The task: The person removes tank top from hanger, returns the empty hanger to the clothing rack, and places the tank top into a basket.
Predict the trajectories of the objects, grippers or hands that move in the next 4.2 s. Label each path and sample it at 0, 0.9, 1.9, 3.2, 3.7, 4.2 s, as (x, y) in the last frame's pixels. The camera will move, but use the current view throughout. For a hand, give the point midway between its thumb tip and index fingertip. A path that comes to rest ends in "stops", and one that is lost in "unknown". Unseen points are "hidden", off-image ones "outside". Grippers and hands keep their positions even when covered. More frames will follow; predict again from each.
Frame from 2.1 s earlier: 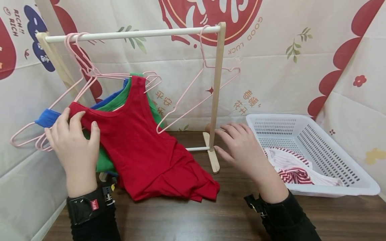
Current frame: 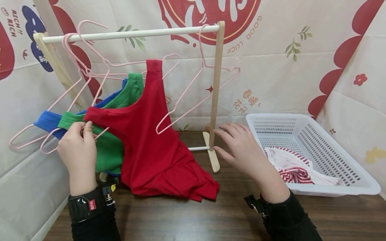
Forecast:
red tank top: (154, 144) (155, 149) (161, 161) (170, 171) (173, 172) (175, 172)
pink wire hanger: (118, 80) (124, 94) (144, 117) (176, 137) (185, 145) (190, 150)
left hand: (95, 122) (93, 131) (109, 140) (137, 150) (144, 152) (149, 155)
right hand: (220, 139) (220, 138) (220, 138) (220, 146) (228, 157) (232, 163)

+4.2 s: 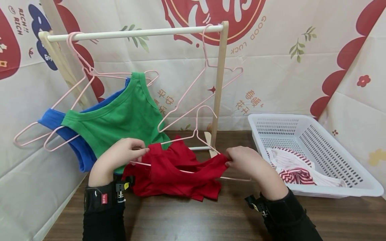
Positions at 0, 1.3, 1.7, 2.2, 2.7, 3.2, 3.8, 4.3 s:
pink wire hanger: (193, 149) (195, 126) (195, 125) (211, 136) (221, 134) (230, 134) stops
left hand: (152, 153) (151, 135) (152, 133) (166, 139) (174, 139) (167, 137) (155, 142) (161, 145)
right hand: (235, 163) (239, 136) (237, 133) (235, 133) (241, 129) (248, 127) (250, 128) (246, 130)

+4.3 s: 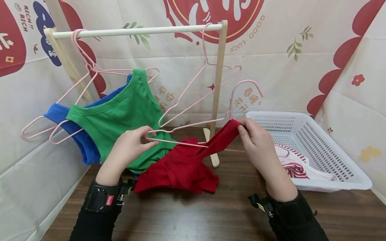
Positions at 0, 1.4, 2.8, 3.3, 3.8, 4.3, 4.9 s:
pink wire hanger: (226, 131) (202, 123) (181, 123) (176, 124) (173, 121) (165, 108) (140, 93)
left hand: (162, 140) (142, 134) (122, 138) (119, 140) (116, 141) (111, 137) (99, 132)
right hand: (243, 126) (243, 128) (247, 133) (248, 139) (243, 146) (236, 150) (233, 151)

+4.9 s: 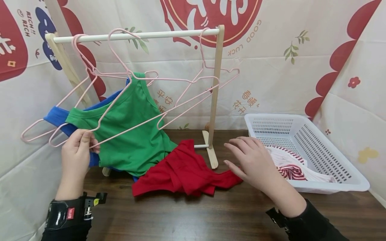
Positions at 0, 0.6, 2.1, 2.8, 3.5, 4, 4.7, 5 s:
pink wire hanger: (139, 96) (122, 91) (164, 78) (182, 78) (189, 83) (189, 83) (193, 83) (193, 83)
left hand: (98, 135) (87, 135) (127, 119) (144, 111) (149, 110) (148, 110) (149, 115) (157, 126)
right hand: (231, 153) (221, 153) (214, 145) (220, 141) (224, 140) (223, 140) (215, 146) (210, 151)

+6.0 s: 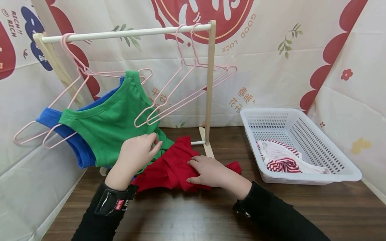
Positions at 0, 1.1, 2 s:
red tank top: (180, 168) (181, 168) (188, 167)
right hand: (194, 172) (203, 169) (212, 154)

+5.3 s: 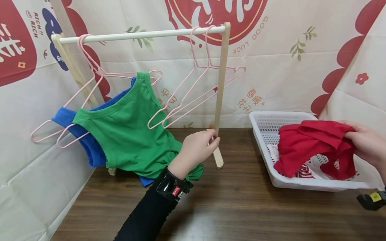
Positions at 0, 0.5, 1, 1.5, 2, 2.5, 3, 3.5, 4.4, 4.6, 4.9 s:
red tank top: hidden (312, 155) (313, 155) (304, 157) (297, 159) (295, 158) (294, 159) (321, 159) stops
left hand: (224, 140) (223, 140) (222, 141) (222, 142) (221, 143) (220, 146) (215, 148) (212, 145) (184, 125) (178, 123) (171, 120)

